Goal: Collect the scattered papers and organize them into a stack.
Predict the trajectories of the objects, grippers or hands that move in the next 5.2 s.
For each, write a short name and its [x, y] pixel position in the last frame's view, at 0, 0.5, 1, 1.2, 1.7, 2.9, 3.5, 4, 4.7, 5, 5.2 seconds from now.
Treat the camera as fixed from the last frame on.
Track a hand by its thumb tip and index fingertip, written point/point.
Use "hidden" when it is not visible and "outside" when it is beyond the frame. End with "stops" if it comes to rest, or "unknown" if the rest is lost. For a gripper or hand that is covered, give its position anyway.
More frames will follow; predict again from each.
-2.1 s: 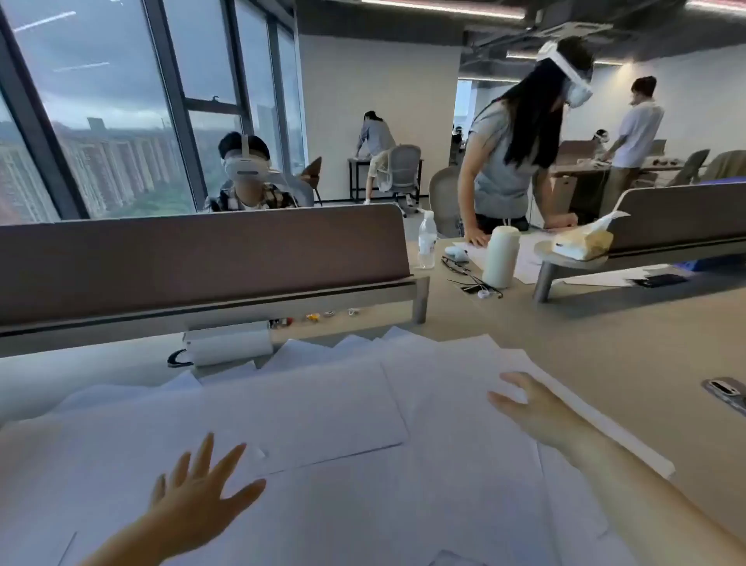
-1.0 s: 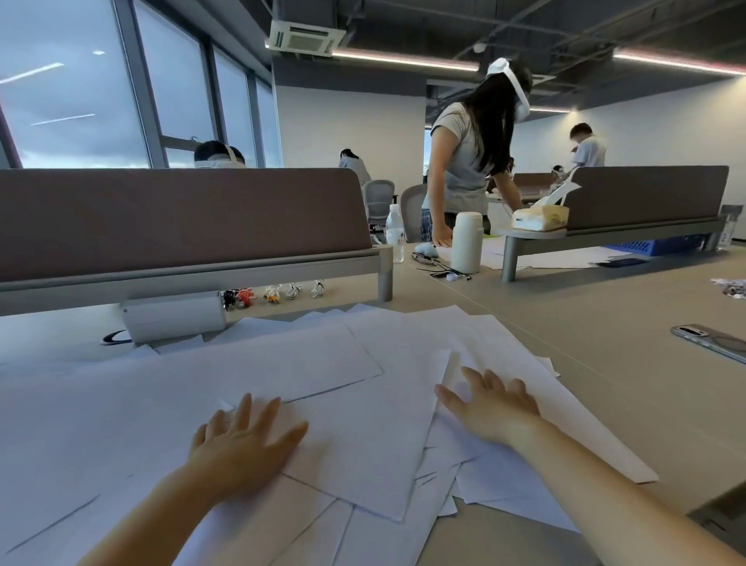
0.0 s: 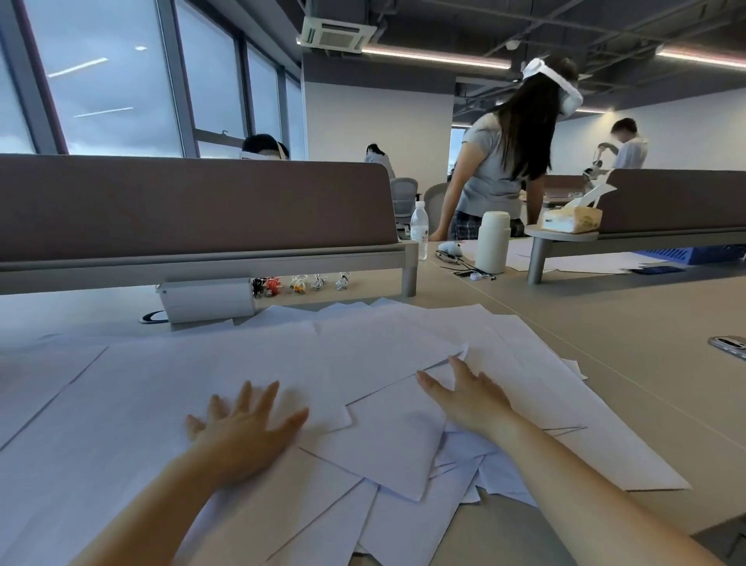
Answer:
stack of white paper sheets: [356, 408] [337, 392] [345, 399] [324, 413] [308, 409] [315, 421] [304, 418] [270, 412] [255, 402] [275, 417] [283, 415]
left hand: [301, 411]/[276, 377] [297, 409]/[274, 372] [251, 402]/[210, 381] [270, 397]/[232, 379] [257, 397]/[208, 374] [228, 436]/[235, 402] [210, 408]/[214, 405] [184, 414]/[194, 402] [171, 410]/[178, 401] [215, 405]/[202, 406] [213, 412]/[186, 406]
right hand: [418, 371]/[447, 356] [372, 361]/[387, 355] [412, 373]/[404, 360] [387, 375]/[387, 374] [371, 364]/[391, 362] [372, 364]/[396, 371] [395, 388]/[379, 382] [374, 367]/[373, 360] [363, 361]/[370, 359] [369, 355]/[376, 365] [361, 353]/[364, 371]

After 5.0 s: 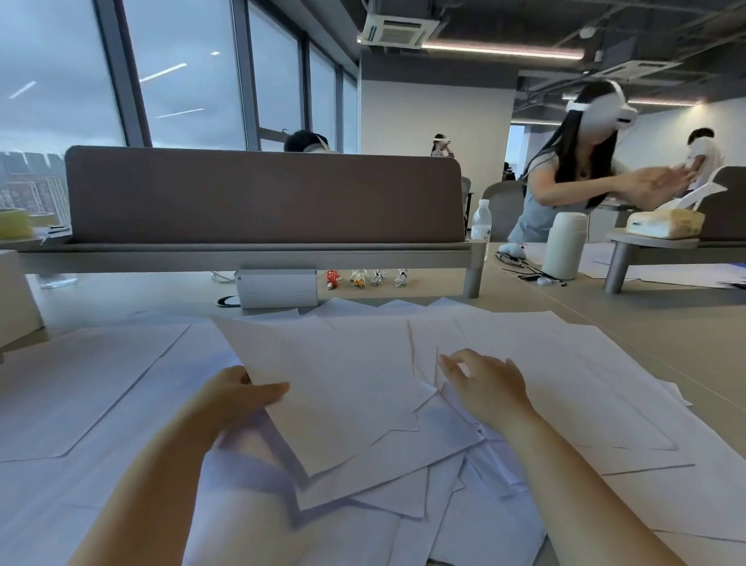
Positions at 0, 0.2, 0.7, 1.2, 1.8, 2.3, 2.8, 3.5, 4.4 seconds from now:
stack of white paper sheets: [350, 408] [355, 407] [346, 403] [338, 410] [355, 415] [366, 420] [369, 422] [369, 423] [379, 427]
left hand: [295, 390]/[281, 390] [291, 397]/[260, 388] [304, 378]/[272, 376] [302, 384]/[247, 373] [295, 390]/[261, 371] [315, 404]/[270, 371] [301, 380]/[265, 372] [275, 401]/[278, 402] [297, 403]/[292, 407]
right hand: [444, 356]/[448, 367] [437, 352]/[436, 372] [420, 359]/[421, 365] [439, 389]/[430, 392] [423, 399]/[415, 412] [470, 376]/[446, 376] [443, 356]/[442, 360] [465, 364]/[471, 360] [481, 348]/[483, 363]

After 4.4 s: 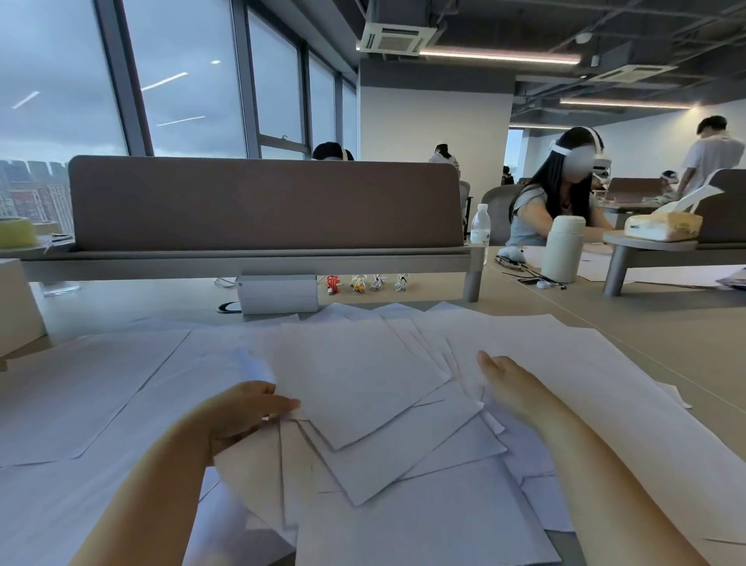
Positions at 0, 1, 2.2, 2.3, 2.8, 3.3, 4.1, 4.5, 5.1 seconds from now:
stack of white paper sheets: [379, 432] [390, 430] [400, 437] [400, 431] [373, 419] [391, 442] [392, 435] [395, 443] [371, 360]
left hand: [297, 408]/[292, 413] [319, 398]/[322, 413] [330, 408]/[337, 410] [325, 410]/[334, 402] [303, 409]/[312, 394] [308, 407]/[309, 414] [311, 428]/[321, 409] [319, 407]/[323, 407] [307, 364]/[310, 340]
right hand: [480, 352]/[482, 367] [476, 398]/[467, 402] [467, 377]/[453, 370] [463, 374]/[459, 372] [442, 363]/[439, 380] [471, 374]/[487, 388] [460, 360]/[460, 340] [448, 357]/[446, 375] [430, 322]/[431, 328]

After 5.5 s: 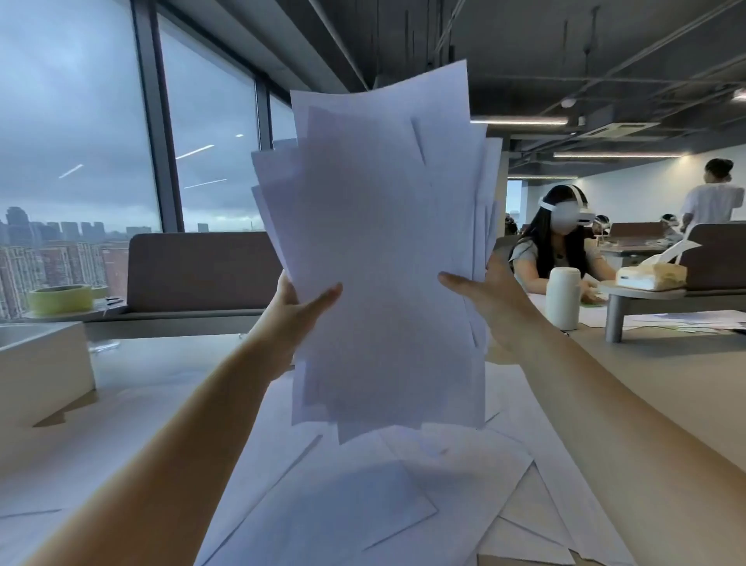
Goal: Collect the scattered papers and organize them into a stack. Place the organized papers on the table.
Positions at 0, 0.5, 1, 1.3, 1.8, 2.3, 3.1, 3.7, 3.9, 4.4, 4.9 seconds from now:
stack of white paper sheets: [382, 257] [388, 346] [388, 343] [395, 346] [398, 358] [402, 361] [401, 341] [419, 363] [470, 364] [661, 393] [688, 442]
bunch of white paper sheets: [554, 461] [554, 461] [554, 461] [554, 461] [554, 461] [554, 461] [554, 461] [554, 461] [554, 461] [669, 491] [572, 450]
left hand: [340, 285]/[319, 264] [339, 287]/[315, 273] [310, 268]/[313, 280] [321, 259]/[329, 261] [334, 275]/[323, 261] [324, 320]/[327, 321] [347, 374]/[341, 367] [369, 406]/[372, 400] [428, 403]/[428, 395] [658, 500]/[657, 473] [640, 490]/[585, 453]
right hand: [437, 273]/[457, 245] [435, 295]/[445, 277] [443, 289]/[451, 279] [445, 287]/[455, 271] [450, 288]/[460, 279] [456, 329]/[454, 321] [451, 372]/[456, 354] [486, 393]/[484, 393] [558, 409]/[553, 405] outside outside

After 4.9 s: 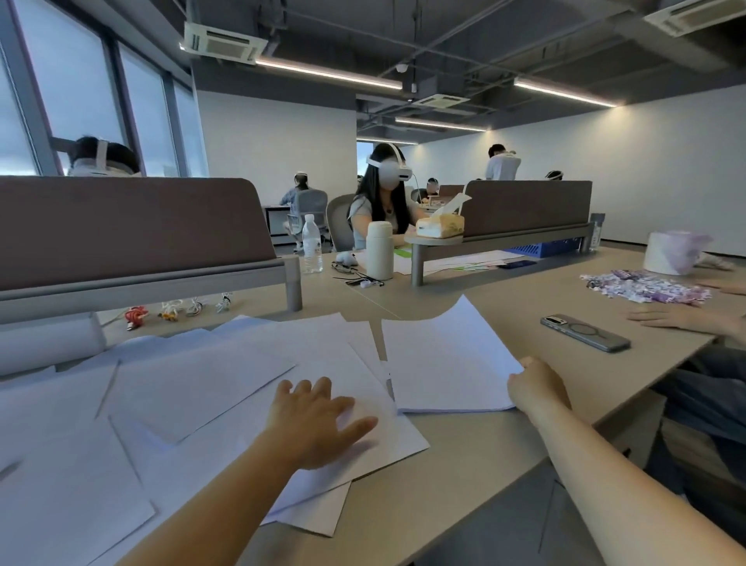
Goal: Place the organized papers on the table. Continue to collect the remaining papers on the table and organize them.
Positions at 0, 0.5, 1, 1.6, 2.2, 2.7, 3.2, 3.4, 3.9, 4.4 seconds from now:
stack of white paper sheets: [449, 362] [432, 371] stops
bunch of white paper sheets: [321, 403] [318, 413] [259, 412] [260, 427] [242, 418] [260, 419] [274, 404] [276, 410] [314, 365] [322, 340]
left hand: [377, 423]/[357, 395] [294, 396]/[283, 375] [176, 439]/[163, 450] [168, 428]/[179, 428] [178, 471]/[197, 430] [173, 445]/[160, 418] [161, 446]/[151, 413] [158, 447]/[146, 420] [147, 440]/[128, 413] [159, 429]/[167, 407]
right hand: [521, 381]/[514, 374] [428, 357]/[429, 343] [278, 384]/[303, 368] [283, 407]/[311, 378] [320, 348]/[323, 371] [313, 366]/[322, 367] [318, 390]/[329, 371] [325, 382]/[333, 374] [349, 368]/[353, 355] [356, 352]/[349, 354]

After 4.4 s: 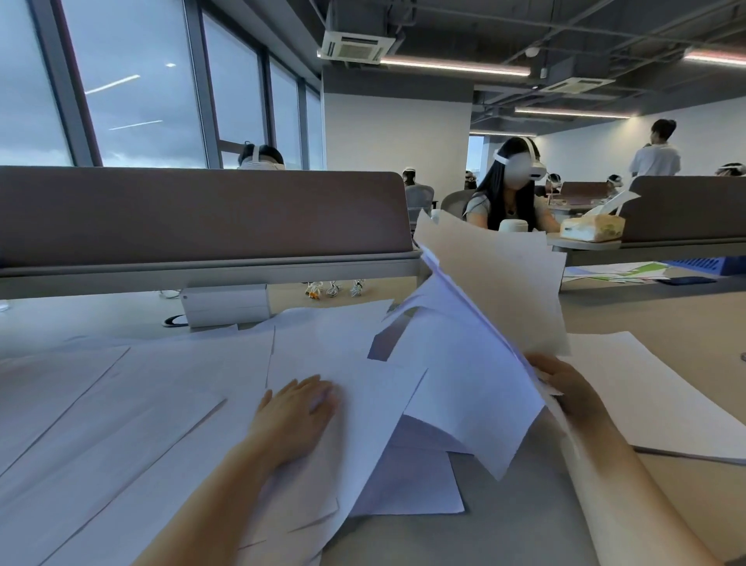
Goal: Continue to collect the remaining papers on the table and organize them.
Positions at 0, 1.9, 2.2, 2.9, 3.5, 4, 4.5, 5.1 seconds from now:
bunch of white paper sheets: [484, 338] hidden [433, 390] [396, 401] [374, 444] [365, 441] [361, 393] [357, 313]
left hand: [332, 395]/[333, 376] [310, 333]/[349, 354] [293, 332]/[339, 364] [265, 397]/[278, 379] [283, 409]/[284, 396] [306, 388]/[278, 383] [309, 377]/[309, 365] [306, 275]/[292, 259]

